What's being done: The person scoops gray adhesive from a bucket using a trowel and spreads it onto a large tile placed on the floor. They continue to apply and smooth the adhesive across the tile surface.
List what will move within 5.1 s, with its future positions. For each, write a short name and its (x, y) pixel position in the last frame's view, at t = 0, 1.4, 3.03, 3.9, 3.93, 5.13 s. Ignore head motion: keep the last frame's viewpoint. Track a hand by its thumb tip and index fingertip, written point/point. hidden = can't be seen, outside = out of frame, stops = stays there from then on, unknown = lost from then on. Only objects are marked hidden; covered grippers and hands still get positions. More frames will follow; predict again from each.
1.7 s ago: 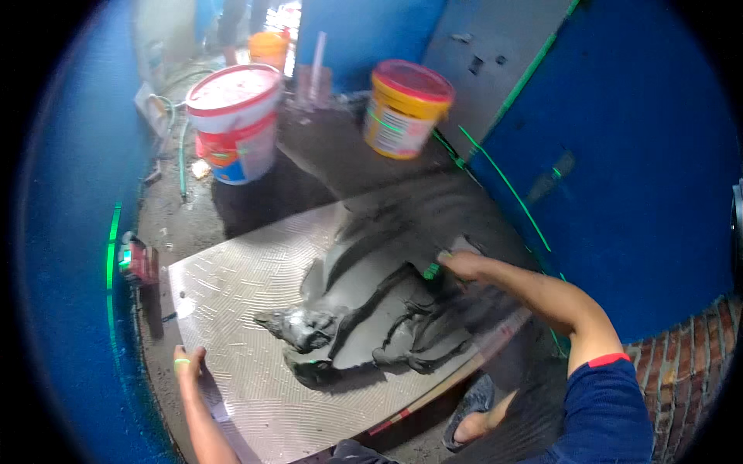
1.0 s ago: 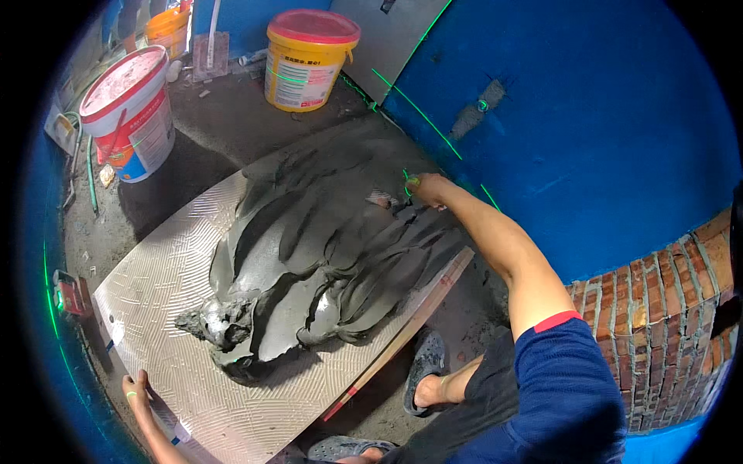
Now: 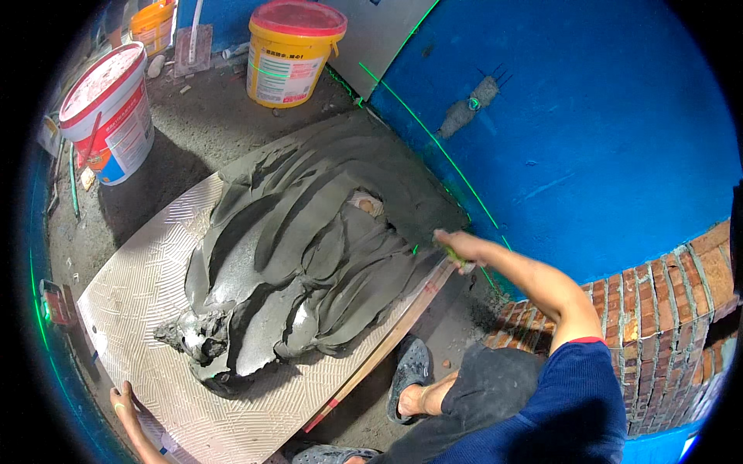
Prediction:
trowel with yellow-green handle: (439, 246) (370, 226) (385, 265) (408, 247) (408, 237) (397, 334)
right hand: (437, 234)/(439, 252) (390, 239)/(404, 242) (425, 285)/(422, 274) (435, 268)/(442, 257) (434, 262)/(441, 251) (436, 352)/(443, 335)

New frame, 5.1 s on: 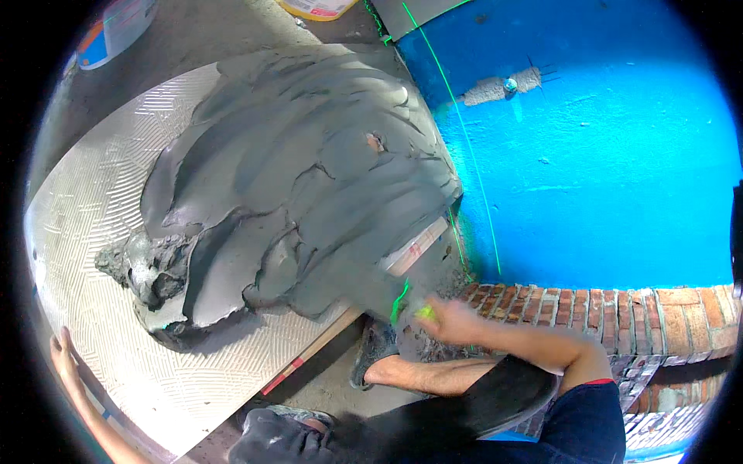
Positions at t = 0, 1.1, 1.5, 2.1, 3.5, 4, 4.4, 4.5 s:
trowel with yellow-green handle: (381, 295) (315, 323) (227, 247) (298, 302) (365, 311) (380, 310) (424, 246) (449, 228)
right hand: (421, 322)/(429, 306) (356, 323)/(373, 325) (269, 226)/(315, 259) (340, 311)/(373, 288) (404, 336)/(412, 322) (401, 331)/(399, 341) (446, 272)/(457, 260) (463, 243)/(465, 256)

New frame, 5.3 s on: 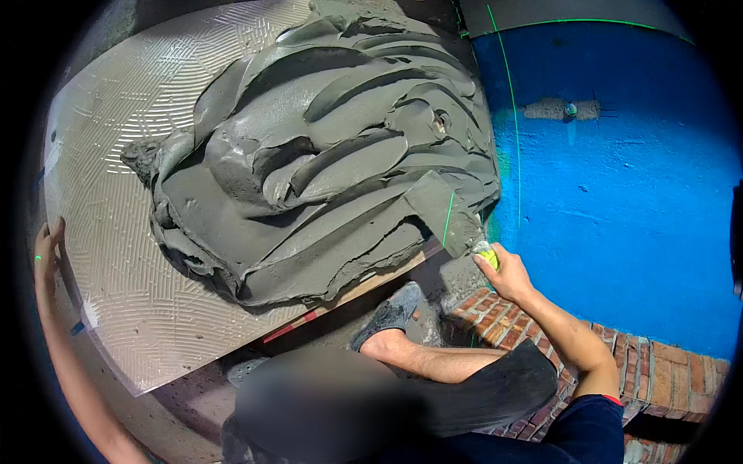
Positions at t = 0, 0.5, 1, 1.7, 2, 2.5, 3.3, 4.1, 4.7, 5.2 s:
trowel with yellow-green handle: (453, 223) (406, 273) (399, 293) (339, 329) (286, 320) (352, 208) (412, 160) (209, 255) (293, 123) (341, 61)
left hand: (60, 221)/(47, 225) (61, 212)/(52, 217) (60, 209)/(51, 216) (63, 209)/(49, 224) (66, 209)/(52, 222) (68, 209)/(55, 219) (73, 210)/(67, 210) (74, 208)/(59, 216) (80, 207)/(66, 212) (70, 221)/(57, 227)
right hand: (475, 261)/(485, 255) (453, 276)/(453, 264) (449, 280)/(449, 269) (400, 321)/(395, 309) (354, 336)/(349, 317) (394, 217)/(394, 250) (428, 192)/(448, 193) (254, 294)/(273, 266) (339, 155)/(365, 146) (371, 71)/(362, 101)

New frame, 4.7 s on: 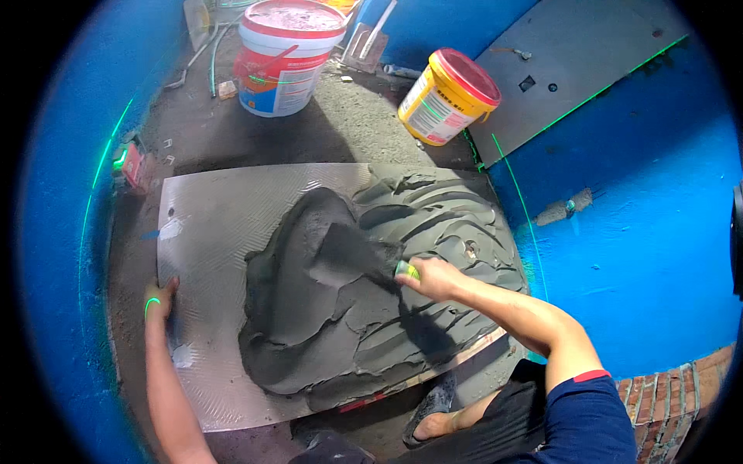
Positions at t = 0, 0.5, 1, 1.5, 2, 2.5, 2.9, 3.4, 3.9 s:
trowel with yellow-green handle: (367, 258) (393, 213) (273, 261) (444, 206) (278, 209) (419, 155) (341, 178) (387, 149) (369, 204)
left hand: (177, 279)/(157, 276) (163, 285)/(144, 283) (168, 280)/(151, 279) (173, 280)/(153, 280) (171, 283)/(151, 283) (171, 285)/(154, 286) (169, 288)/(153, 289) (169, 289)/(149, 289) (174, 281)/(162, 279)
right hand: (399, 279)/(415, 273) (414, 219)/(410, 241) (305, 273)/(320, 272) (461, 208)/(457, 226) (307, 222)/(324, 221) (425, 168)/(435, 168) (380, 178)/(387, 190) (392, 161)/(403, 159) (391, 204)/(385, 218)

